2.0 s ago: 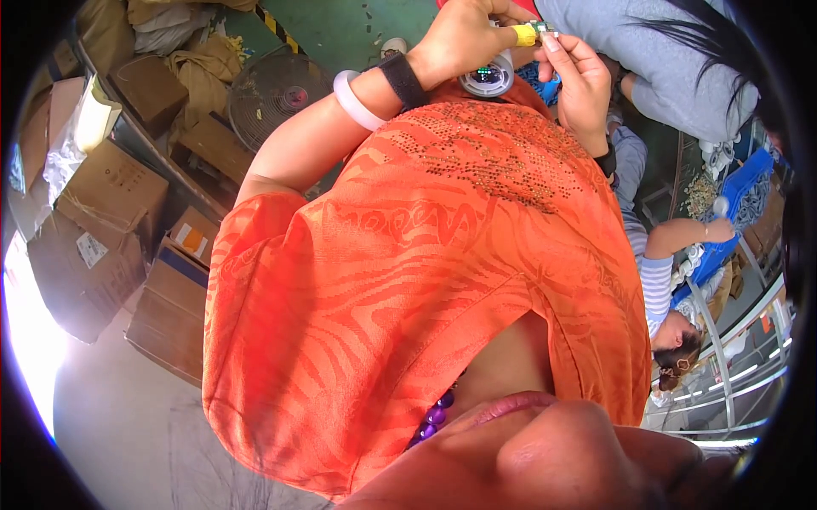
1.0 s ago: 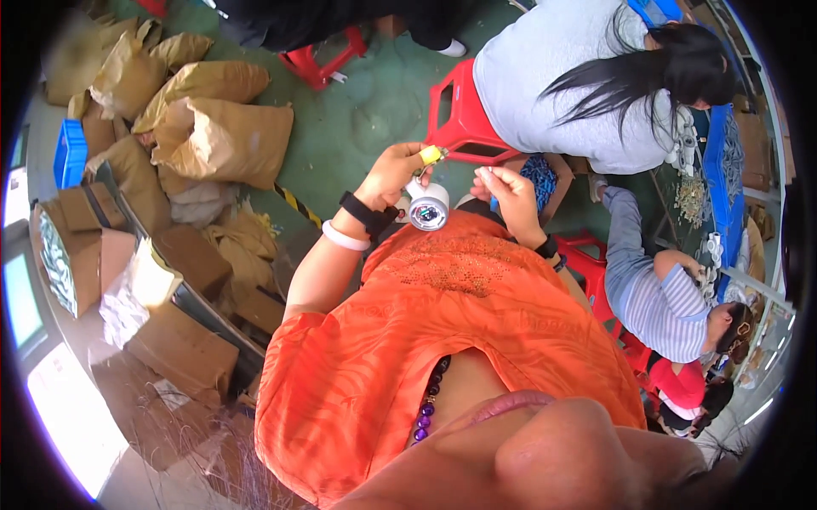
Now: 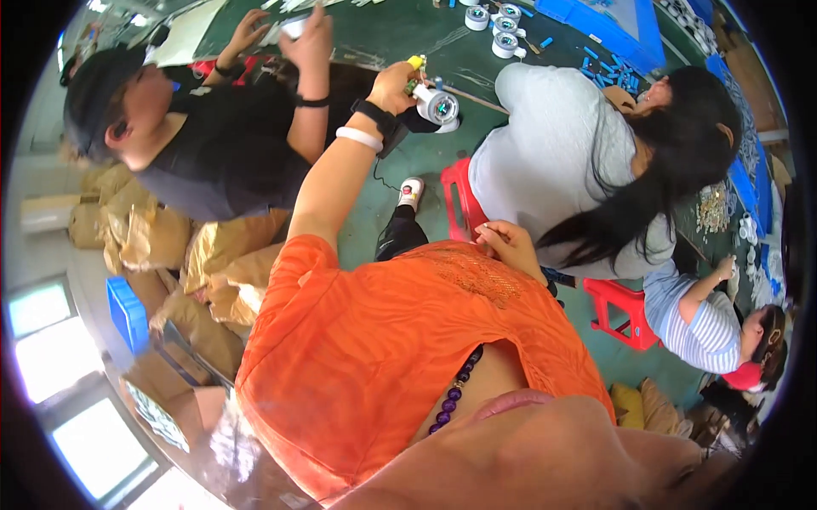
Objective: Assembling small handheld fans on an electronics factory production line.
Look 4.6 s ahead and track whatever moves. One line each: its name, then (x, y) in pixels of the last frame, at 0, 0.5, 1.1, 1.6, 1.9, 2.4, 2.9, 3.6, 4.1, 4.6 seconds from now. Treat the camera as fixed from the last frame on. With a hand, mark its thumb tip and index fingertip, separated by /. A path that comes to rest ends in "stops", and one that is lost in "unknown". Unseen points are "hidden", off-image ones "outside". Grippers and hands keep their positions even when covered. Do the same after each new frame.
white round fan head: (438, 106) (406, 36) stops
small circuit board: hidden hidden (443, 35) hidden hidden hidden hidden outside hidden hidden
left hand: (414, 65)/(421, 65) (379, 30)/(381, 32) (453, 11)/(470, 14) outside outside outside outside outside unknown
right hand: (484, 230)/(478, 233) (454, 162)/(448, 165) (463, 185)/(458, 183) (500, 255)/(495, 254) (510, 248)/(503, 247) (491, 244)/(486, 245) unknown

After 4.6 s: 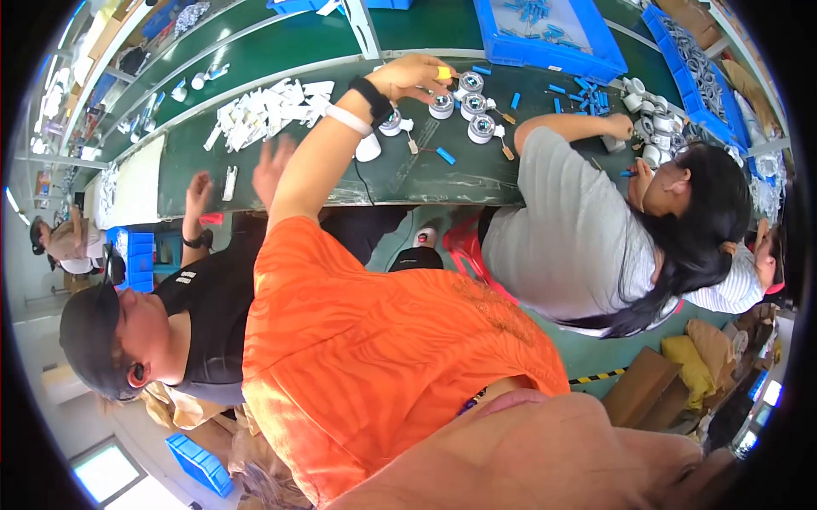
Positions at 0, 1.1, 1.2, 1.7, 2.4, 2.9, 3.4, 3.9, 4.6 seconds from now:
white round fan head: hidden outside outside outside (451, 326) (401, 343) (365, 356) (337, 390) (312, 408)
blue cylindrical battery: hidden hidden hidden hidden (494, 326) hidden hidden hidden (342, 419)
small tan-backed circuit board: hidden hidden hidden outside (518, 304) (463, 335) (410, 350) (377, 385) (339, 405)
left hand: (448, 71)/(452, 75) outside outside outside (465, 302)/(489, 295) (398, 318)/(420, 313) (348, 331)/(375, 330) (316, 368)/(342, 366) (293, 391)/(315, 393)
right hand: (518, 327)/(516, 324) (544, 184)/(543, 186) (543, 184)/(542, 186) (547, 234)/(546, 230) (502, 316)/(488, 300) (474, 331)/(460, 329) (411, 365)/(414, 349) (376, 386)/(375, 386) (338, 402)/(333, 399)

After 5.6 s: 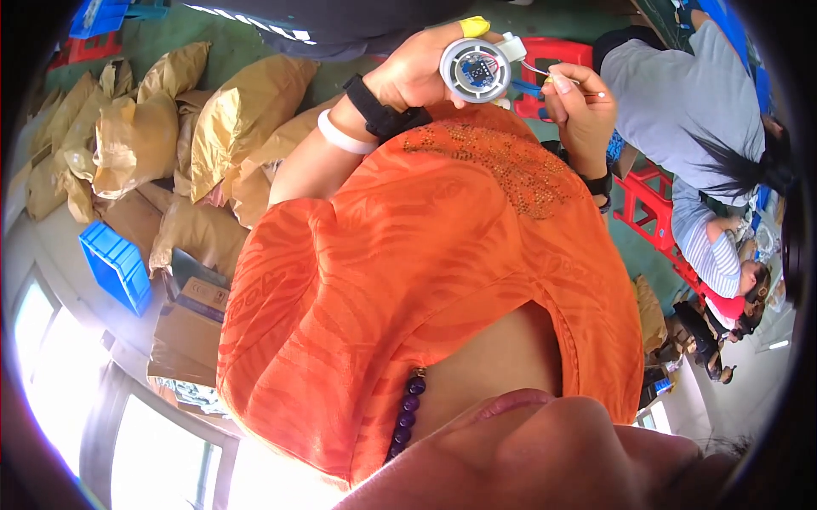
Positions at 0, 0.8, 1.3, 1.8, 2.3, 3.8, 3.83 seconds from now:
white round fan head: (475, 70) (466, 68) (450, 97) (446, 102) hidden (494, 156) (496, 156)
blue cylindrical battery: (526, 88) (513, 93) (504, 97) (512, 88) (491, 114) hidden hidden
small tan-backed circuit board: (563, 79) (543, 78) (530, 77) (518, 61) (505, 84) (530, 86) (533, 89)
left hand: (473, 20)/(506, 47) (461, 18)/(496, 44) (492, 58)/(507, 75) (499, 75)/(504, 63) (492, 84)/(487, 85) (521, 99)/(535, 90) (526, 104)/(537, 95)

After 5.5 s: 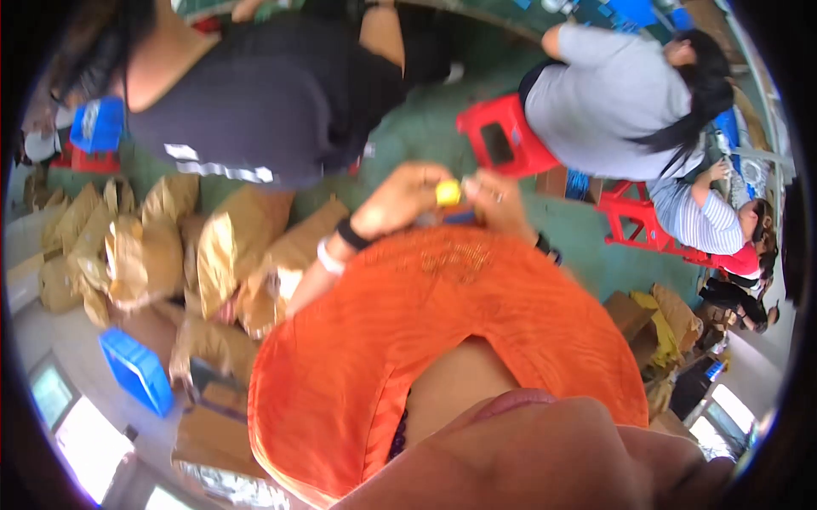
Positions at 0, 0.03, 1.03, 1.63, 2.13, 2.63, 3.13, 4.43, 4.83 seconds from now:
white round fan head: hidden hidden hidden (409, 45) (431, 28) (454, 114) (522, 182) (629, 211) (645, 212)
blue cylindrical battery: (460, 217) (457, 218) (481, 62) outside hidden outside hidden hidden (675, 149)
left hand: (449, 194)/(450, 201) (447, 196)/(449, 202) (386, 129)/(393, 135) (398, 23)/(407, 26) (414, 7)/(422, 13) (452, 80)/(459, 84) (533, 147)/(538, 148) (627, 193)/(625, 198) (644, 194)/(641, 204)
right hand: (469, 176)/(477, 194) (467, 181)/(474, 199) (510, 9)/(491, 26) unknown

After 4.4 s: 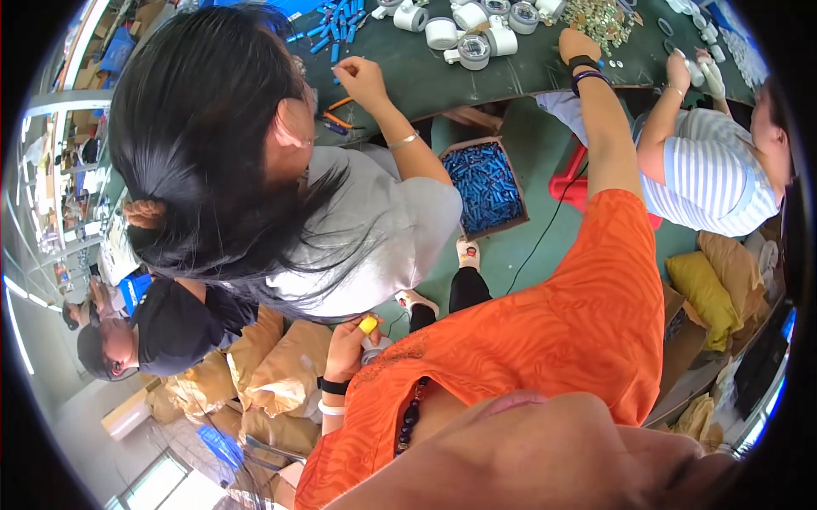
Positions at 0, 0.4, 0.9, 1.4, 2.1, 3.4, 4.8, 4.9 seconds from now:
white round fan head: (375, 348) (385, 351) (375, 394) (343, 430) (324, 435) (240, 403) (213, 397) (212, 397)
blue cylindrical battery: hidden (549, 101) (417, 375) (351, 418) (323, 425) (227, 390) (200, 384) (199, 383)
small green circuit board: hidden (538, 75) (395, 342) (324, 397) (297, 411) (224, 386) (200, 382) (199, 381)
left hand: (373, 321)/(381, 322) (380, 323)/(386, 336) (372, 371)/(384, 365) (328, 416)/(336, 409) (301, 422)/(310, 417) (228, 393)/(231, 390) (204, 389)/(205, 385) (203, 388)/(204, 384)
right hand: (567, 39)/(568, 39) (551, 84)/(552, 83) (400, 349)/(401, 344) (326, 401)/(329, 396) (300, 412)/(302, 408) (224, 388)/(227, 385) (196, 381)/(200, 380) (195, 380)/(199, 380)

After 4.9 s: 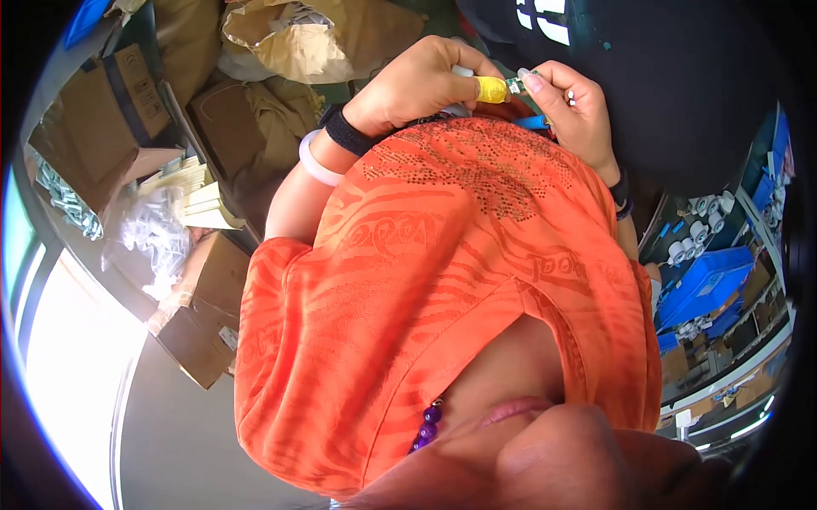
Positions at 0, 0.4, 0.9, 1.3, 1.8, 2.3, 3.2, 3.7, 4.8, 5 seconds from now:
white round fan head: (453, 112) (447, 112) (454, 84) (451, 17) outside hidden hidden hidden hidden hidden
blue cylindrical battery: (530, 122) (518, 119) (518, 96) (514, 40) outside hidden hidden hidden hidden hidden
small green circuit board: (517, 84) (504, 78) (511, 55) (517, 8) outside hidden hidden hidden hidden hidden
left hand: (491, 91)/(498, 89) (475, 85)/(481, 85) (484, 60)/(482, 56) (492, 4)/(491, 7) outside unknown
right hand: (528, 79)/(525, 98) (514, 76)/(512, 96) (521, 49)/(519, 71) (526, 3)/(519, 26) outside unknown

